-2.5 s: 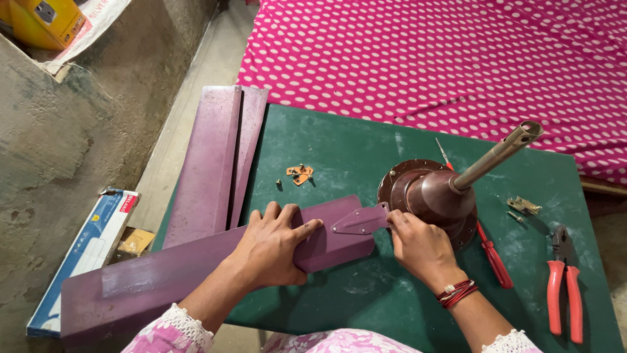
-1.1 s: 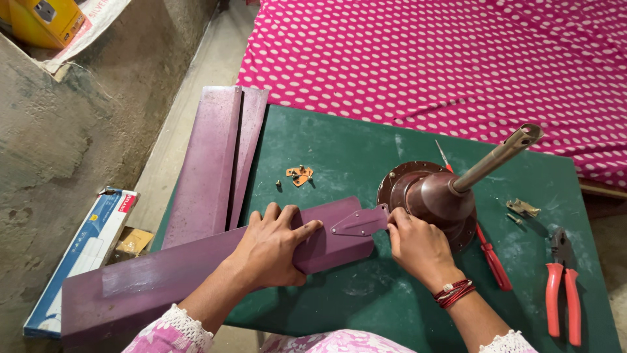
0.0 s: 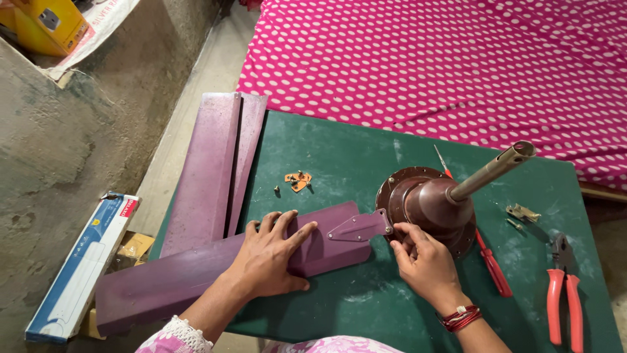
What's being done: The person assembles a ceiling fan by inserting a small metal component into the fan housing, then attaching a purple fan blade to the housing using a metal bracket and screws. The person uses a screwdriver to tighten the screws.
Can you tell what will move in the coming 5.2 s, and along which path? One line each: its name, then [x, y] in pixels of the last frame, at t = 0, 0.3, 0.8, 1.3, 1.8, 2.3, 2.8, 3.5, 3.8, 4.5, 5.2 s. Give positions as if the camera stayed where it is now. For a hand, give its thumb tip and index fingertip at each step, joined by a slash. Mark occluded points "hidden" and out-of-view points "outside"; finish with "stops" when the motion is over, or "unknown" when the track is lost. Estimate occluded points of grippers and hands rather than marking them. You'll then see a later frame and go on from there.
purple fan blade with bracket: [233, 265] [240, 272] [251, 263] [247, 269] [248, 272] [245, 283] [242, 274] [242, 277] [242, 281] [239, 273] [241, 276]
small metal screw: [277, 190] [277, 190] [278, 188] [307, 201] [341, 216] [380, 234] hidden hidden hidden hidden [388, 211]
left hand: [302, 292]/[316, 222] [295, 241]/[283, 200] [285, 189]/[282, 186] [296, 196]/[291, 196] [389, 248]/[379, 248] [375, 240]/[376, 236] [372, 260]/[365, 208] [346, 279]/[345, 208] [349, 282]/[344, 208] [344, 278]/[344, 205] [351, 286]/[345, 207]
right hand: [394, 243]/[397, 226] [393, 245]/[395, 229] [395, 243]/[396, 227] [395, 244]/[397, 230] [398, 251]/[393, 237] [389, 237]/[385, 227] [403, 221]/[398, 205] [403, 220]/[394, 215] [400, 219]/[393, 213] [390, 216]/[393, 212] [398, 217]/[394, 206]

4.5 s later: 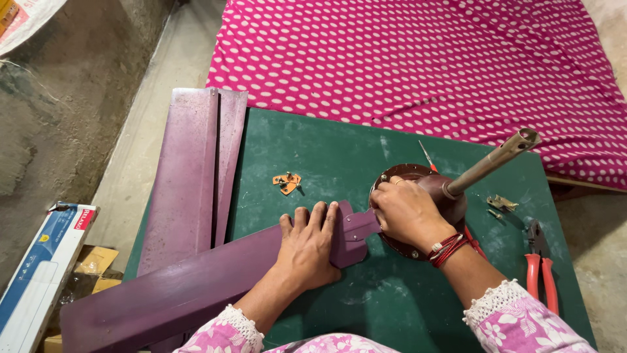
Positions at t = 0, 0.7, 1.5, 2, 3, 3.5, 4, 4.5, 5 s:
purple fan blade with bracket: [223, 279] [226, 283] [242, 265] [241, 265] [248, 269] stops
left hand: [333, 276]/[331, 202] [341, 283]/[332, 204] [369, 215]/[375, 206] stops
right hand: [377, 211]/[378, 208] [385, 212]/[382, 201] [387, 230]/[387, 222] stops

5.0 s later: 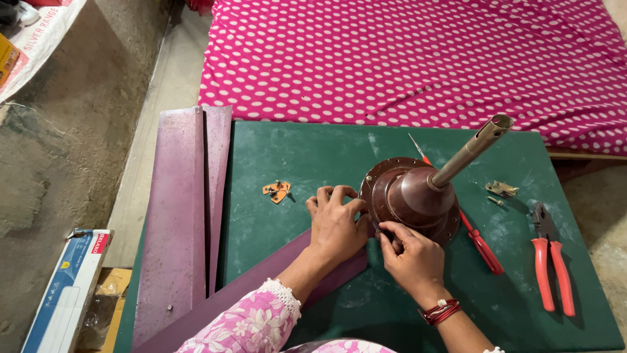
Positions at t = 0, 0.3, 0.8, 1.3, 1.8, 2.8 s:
purple fan blade with bracket: [250, 286] [249, 285] [247, 285] [245, 286] [244, 287] [236, 288]

